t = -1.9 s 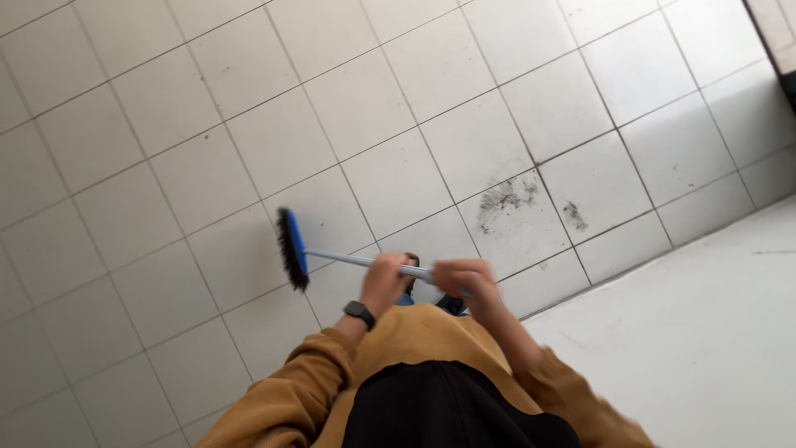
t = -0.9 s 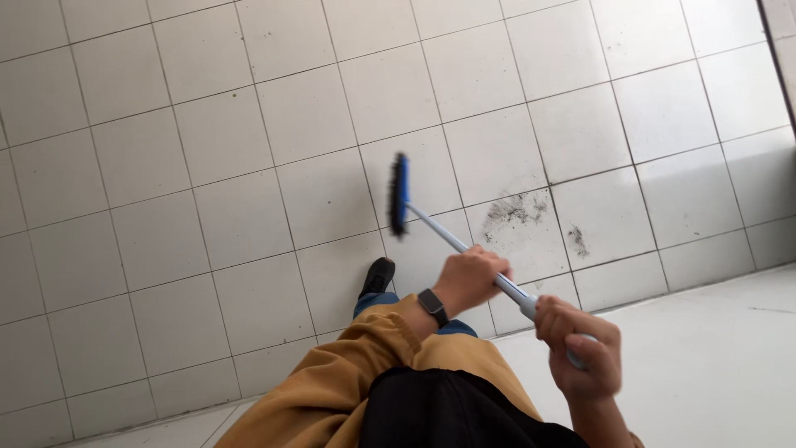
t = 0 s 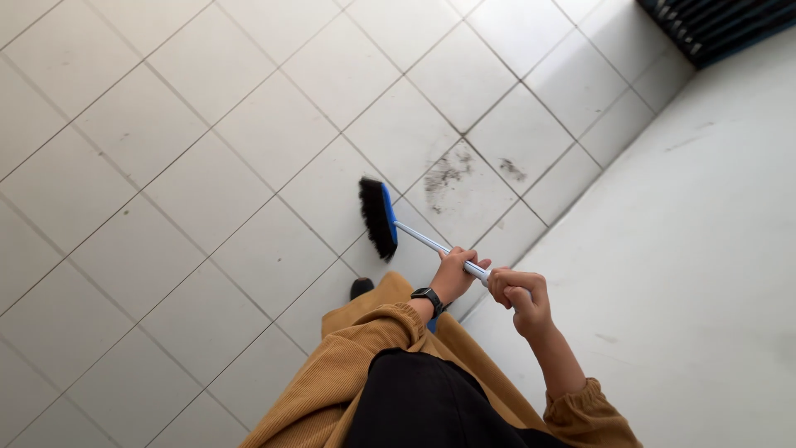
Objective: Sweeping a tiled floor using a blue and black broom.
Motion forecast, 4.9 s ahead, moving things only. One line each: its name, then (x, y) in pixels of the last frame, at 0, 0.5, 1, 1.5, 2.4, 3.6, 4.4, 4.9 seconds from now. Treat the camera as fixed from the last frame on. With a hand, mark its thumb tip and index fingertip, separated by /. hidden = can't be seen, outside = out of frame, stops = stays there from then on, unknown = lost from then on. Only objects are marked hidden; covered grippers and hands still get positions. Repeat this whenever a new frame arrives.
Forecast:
blue and black broom: (418, 235) (512, 212) (470, 236) (536, 194) (491, 132) (483, 131) (376, 147) (503, 138)
left hand: (486, 266)/(472, 272) (561, 257)/(546, 262) (517, 242)/(507, 253) (562, 228)/(554, 230) (514, 194)/(508, 195) (508, 194)/(503, 193) (423, 192)/(414, 196) (531, 200)/(520, 202)
right hand: (510, 293)/(514, 303) (609, 283)/(609, 298) (595, 246)/(594, 263) (613, 241)/(617, 253) (548, 185)/(542, 200) (542, 178)/(530, 194) (466, 182)/(459, 199) (553, 206)/(549, 221)

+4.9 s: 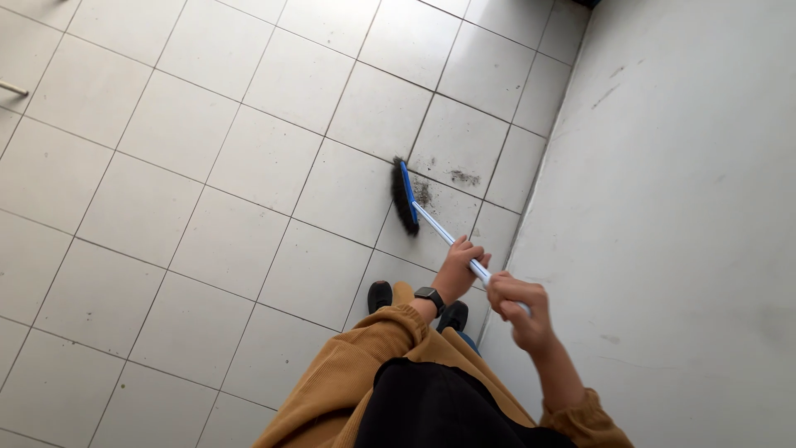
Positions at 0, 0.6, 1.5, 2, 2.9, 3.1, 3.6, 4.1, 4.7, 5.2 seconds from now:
blue and black broom: (435, 224) (443, 263) (557, 258) (533, 207) (532, 187) (532, 143) (504, 135) (448, 158) (591, 60) (509, 132)
left hand: (489, 257)/(479, 262) (495, 270)/(486, 281) (611, 246)/(594, 261) (563, 213)/(552, 224) (569, 212)/(570, 210) (552, 189)/(551, 181) (579, 181)/(566, 183) (495, 195)/(493, 193) (654, 108)/(636, 121) (544, 164)/(543, 162)
right hand: (505, 301)/(509, 311) (562, 274)/(546, 302) (714, 231)/(709, 263) (630, 220)/(630, 236) (602, 179)/(598, 194) (574, 151)/(573, 170) (709, 141)/(690, 169) (552, 148)/(548, 173) (779, 60)/(767, 90) (610, 115)/(609, 141)

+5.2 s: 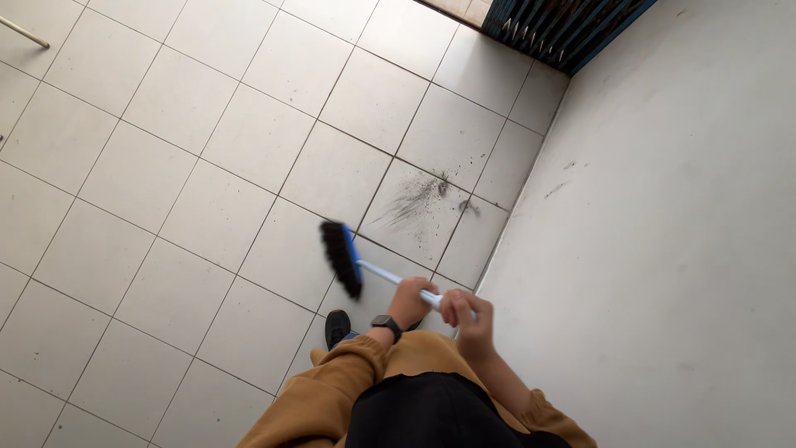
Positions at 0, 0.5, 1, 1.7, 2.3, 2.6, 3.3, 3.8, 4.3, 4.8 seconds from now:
blue and black broom: (379, 271) (444, 244) (332, 210) (385, 199) (230, 106) (310, 131) (162, 156) (175, 159) (259, 74) (154, 92)
left hand: (434, 292)/(434, 289) (514, 284)/(506, 272) (429, 250)/(404, 239) (440, 249)/(440, 239) (295, 157)/(291, 147) (352, 177)/(351, 169) (266, 179)/(255, 169) (258, 174)/(252, 177) (332, 114)/(329, 118) (234, 122)/(233, 126)
right hand: (460, 289)/(456, 317) (603, 305)/(585, 334) (489, 247)/(476, 271) (482, 243)/(464, 268) (297, 143)/(298, 161) (332, 159)/(332, 177) (254, 93)/(276, 129) (229, 147)/(232, 162) (289, 97)/(298, 115) (210, 101)/(216, 113)

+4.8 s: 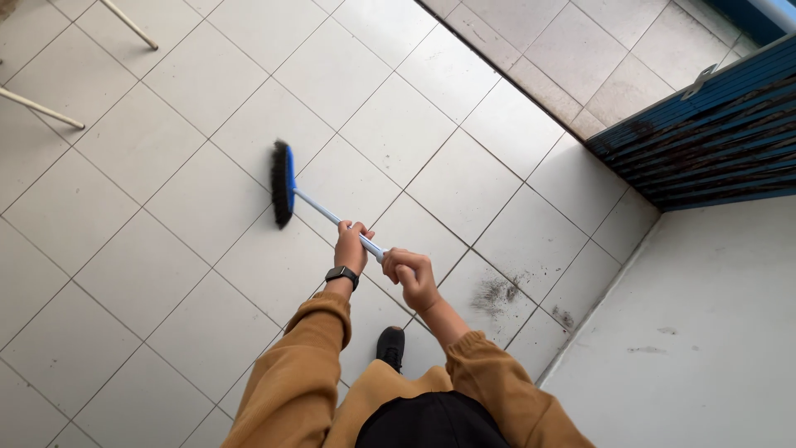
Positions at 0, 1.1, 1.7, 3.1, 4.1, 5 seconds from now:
blue and black broom: (320, 209) (438, 302) (574, 321) (190, 407) (15, 435) outside
left hand: (370, 231)/(367, 235) (488, 340)/(479, 339) (587, 361)/(574, 359) (297, 371)/(282, 364) (147, 358)/(140, 368) (22, 280)/(31, 294)
right hand: (402, 268)/(401, 277) (603, 399)/(582, 418) outside (298, 438)/(306, 447) (77, 423)/(114, 418) outside

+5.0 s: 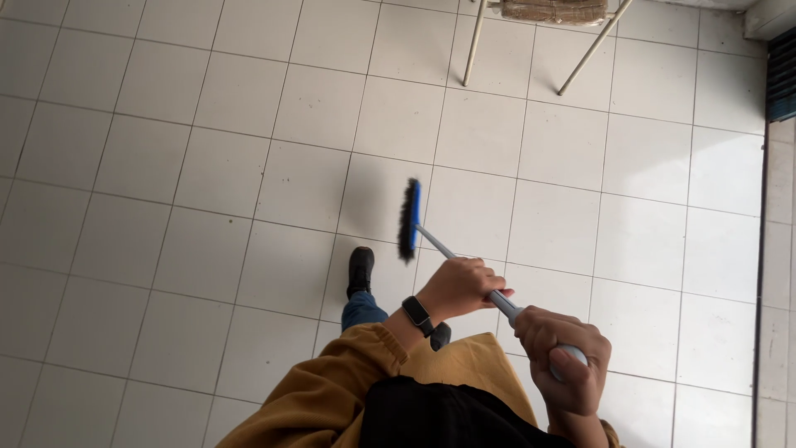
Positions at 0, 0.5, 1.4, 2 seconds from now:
blue and black broom: (439, 245) (339, 157) (290, 68) (369, 94)
left hand: (512, 295)/(489, 291) (374, 207)/(369, 207) (341, 128)/(341, 130) (410, 146)/(405, 145)
right hand: (554, 352)/(550, 361) (367, 199)/(362, 208) (341, 110)/(329, 122) (394, 113)/(385, 128)

